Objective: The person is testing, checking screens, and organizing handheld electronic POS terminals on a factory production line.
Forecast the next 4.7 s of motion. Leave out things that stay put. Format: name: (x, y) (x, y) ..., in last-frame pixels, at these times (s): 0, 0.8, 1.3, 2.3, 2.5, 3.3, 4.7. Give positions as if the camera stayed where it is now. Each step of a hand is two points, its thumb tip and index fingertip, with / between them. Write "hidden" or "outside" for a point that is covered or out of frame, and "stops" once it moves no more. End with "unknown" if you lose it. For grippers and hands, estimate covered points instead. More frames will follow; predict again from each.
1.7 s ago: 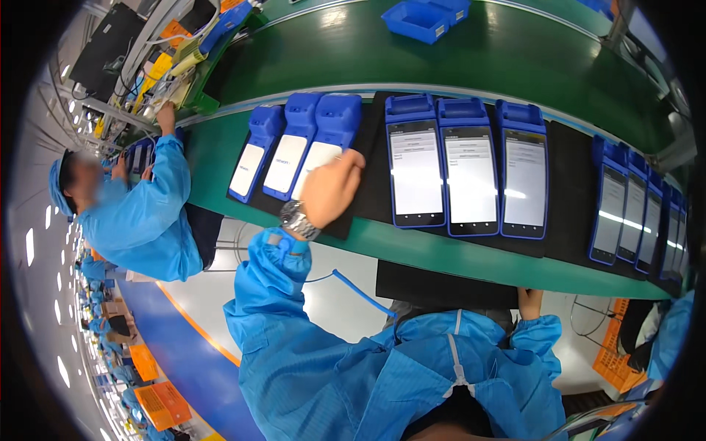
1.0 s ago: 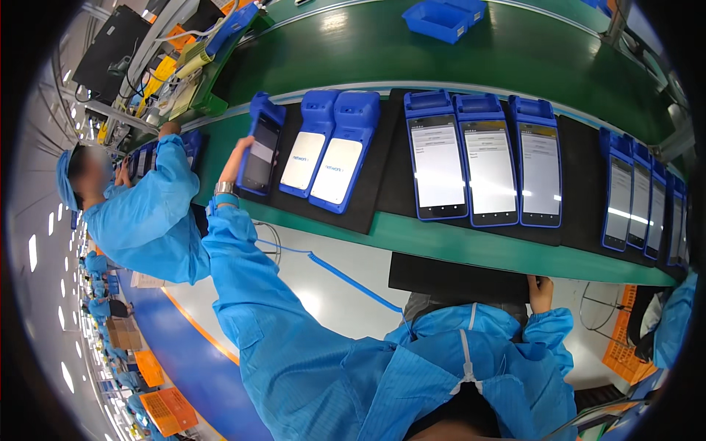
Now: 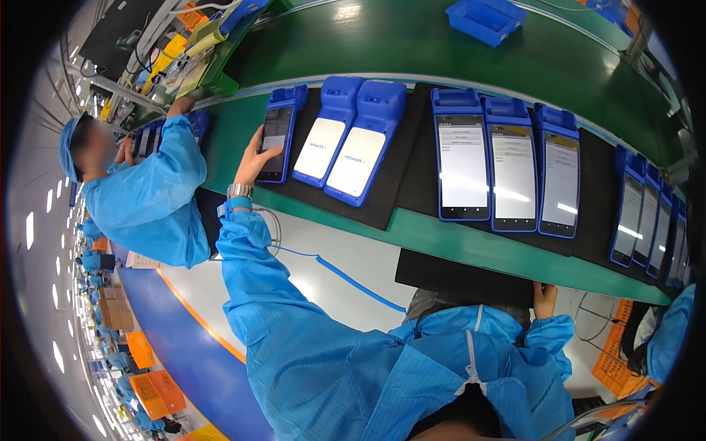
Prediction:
blue POS terminal: (325, 133) (325, 133) (325, 133) (327, 132) (324, 127) (309, 134) (321, 133)
left hand: (273, 149)/(261, 128) (264, 148)/(260, 134) (256, 172)/(255, 145) (332, 154)/(323, 122) (331, 150)/(319, 115) (297, 111)/(292, 111) (330, 140)/(301, 110)

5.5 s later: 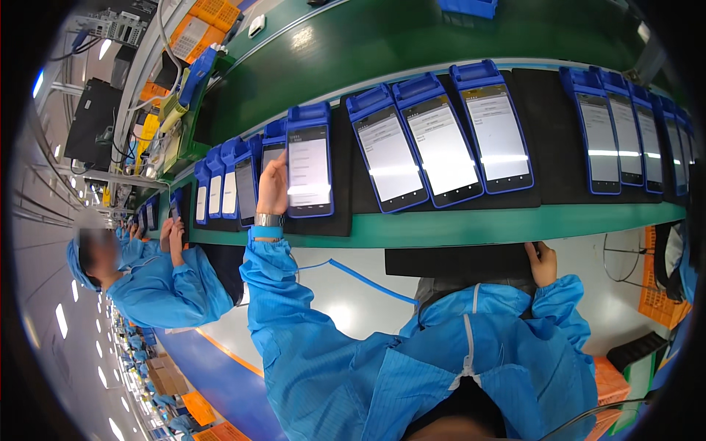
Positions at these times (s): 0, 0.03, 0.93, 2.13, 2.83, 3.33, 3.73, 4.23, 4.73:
black foam mat: (457, 262) (457, 261) (456, 262) (470, 255) (506, 260) (518, 254) (599, 321) (553, 408) (549, 409)
left hand: (287, 159)/(305, 148) (283, 159)/(298, 147) (302, 212)/(296, 176) (402, 256)/(398, 241) (422, 244)/(402, 230) (447, 247)/(432, 223) (509, 264)/(519, 252) (514, 262)/(525, 254) (521, 278)/(530, 269)
right hand: (529, 243)/(534, 251) (528, 243)/(534, 250) (529, 242)/(533, 247) (515, 253)/(520, 252) (565, 250)/(556, 244) (570, 251)/(567, 244) (584, 379)/(583, 374) (524, 408)/(516, 408) (518, 392)/(512, 390)

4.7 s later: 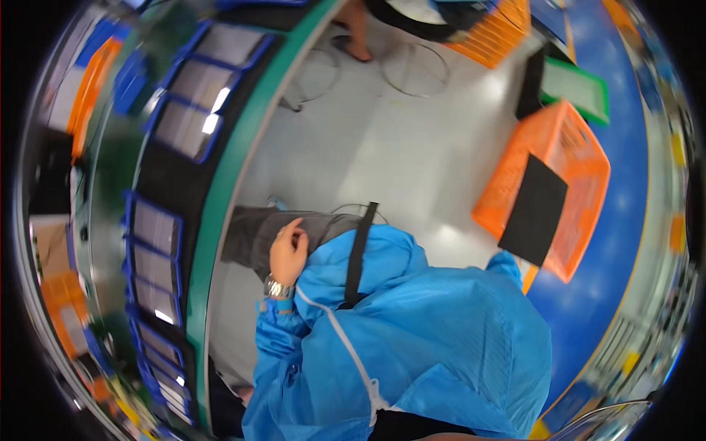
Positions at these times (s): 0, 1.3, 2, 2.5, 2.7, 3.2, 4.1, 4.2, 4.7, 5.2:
left hand: (303, 235)/(302, 220) (251, 291)/(240, 282) (353, 320)/(354, 299) (351, 309)/(352, 303) (349, 281)/(347, 275) (355, 243)/(346, 243) (352, 240)/(346, 238) (352, 240)/(346, 239) (269, 284)/(270, 278) (167, 381)/(158, 389)
right hand: (495, 238)/(489, 243) (361, 239)/(349, 238) (397, 273)/(369, 265) (391, 244)/(375, 236) (384, 253)/(369, 248) (393, 245)/(374, 226) (381, 263)/(359, 246) (377, 262)/(359, 255) (361, 237)/(358, 231) (278, 270)/(274, 269)

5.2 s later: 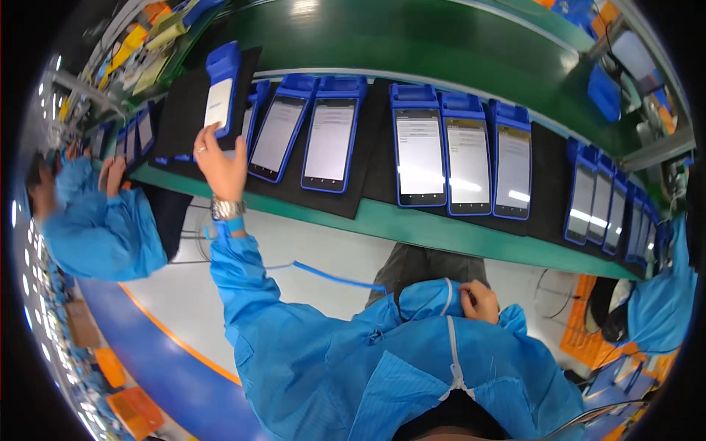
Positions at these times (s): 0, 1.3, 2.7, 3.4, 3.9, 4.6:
black foam mat: (199, 110) (200, 111) (444, 259) (523, 334) (426, 259) (405, 264)
blue POS terminal: (221, 92) (223, 89) (518, 289) (545, 364) (481, 270) (474, 274)
left hand: (238, 139)/(218, 122) (197, 136)/(199, 130) (345, 295)/(347, 280) (506, 323)/(509, 300) (377, 245)/(372, 228) (369, 262)/(359, 245)
right hand: (464, 292)/(463, 289) (464, 272)/(462, 265) (506, 317)/(536, 282) (544, 368)/(547, 357) (490, 266)/(501, 250) (467, 271)/(504, 252)

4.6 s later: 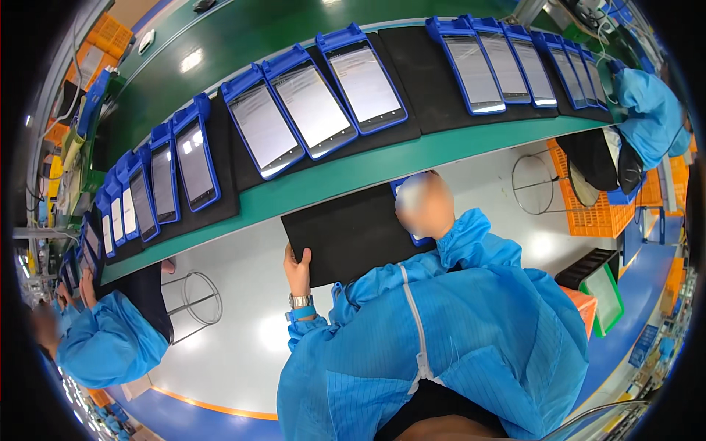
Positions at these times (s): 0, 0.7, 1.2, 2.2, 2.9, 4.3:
black foam mat: (353, 234) (372, 232) (361, 227) (345, 238) stops
blue POS terminal: (413, 207) (491, 216) (464, 225) (432, 226) (434, 221) (405, 220)
stacked blue parts bins: hidden hidden hidden (560, 86) (493, 88) (319, 93)
left hand: (309, 248)/(295, 238) (302, 245)/(279, 230) (419, 196)/(437, 190) (407, 184)/(429, 186) (393, 187)/(410, 192) (350, 239)/(355, 239)
right hand: (404, 209)/(431, 170) (507, 226)/(481, 218) (494, 210)/(454, 215) (572, 92)/(581, 101) (481, 84)/(489, 89) (323, 84)/(311, 66)

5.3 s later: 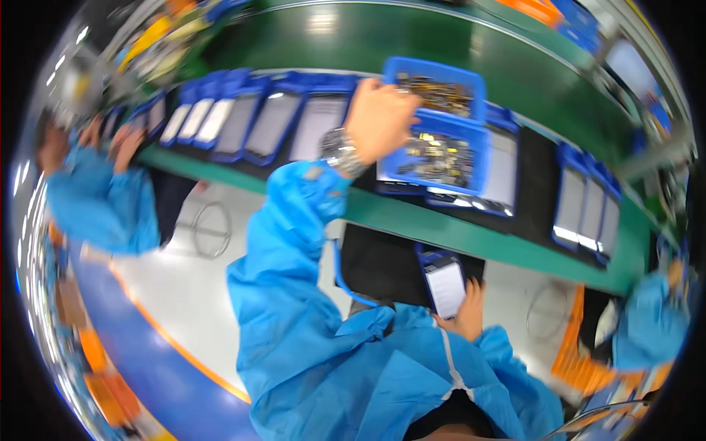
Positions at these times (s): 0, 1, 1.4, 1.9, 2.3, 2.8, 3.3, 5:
black foam mat: (397, 268) (397, 268) (397, 268) (397, 268) (397, 268) (397, 268) (397, 268) outside
stacked blue parts bins: (434, 127) (177, 118) (175, 116) (180, 114) (180, 109) (184, 106) hidden hidden
left hand: (412, 121)/(409, 110) (170, 127)/(163, 130) (166, 125)/(160, 124) (172, 122)/(167, 113) (174, 115)/(166, 109) (168, 125)/(161, 116) (321, 240)/(316, 227) (470, 262)/(483, 286)
right hand: (437, 316)/(471, 281) (439, 317)/(474, 284) (436, 314)/(474, 282) (439, 318)/(476, 284) (435, 313)/(473, 281) (432, 315)/(471, 285) (432, 310)/(466, 281) outside/(447, 437)

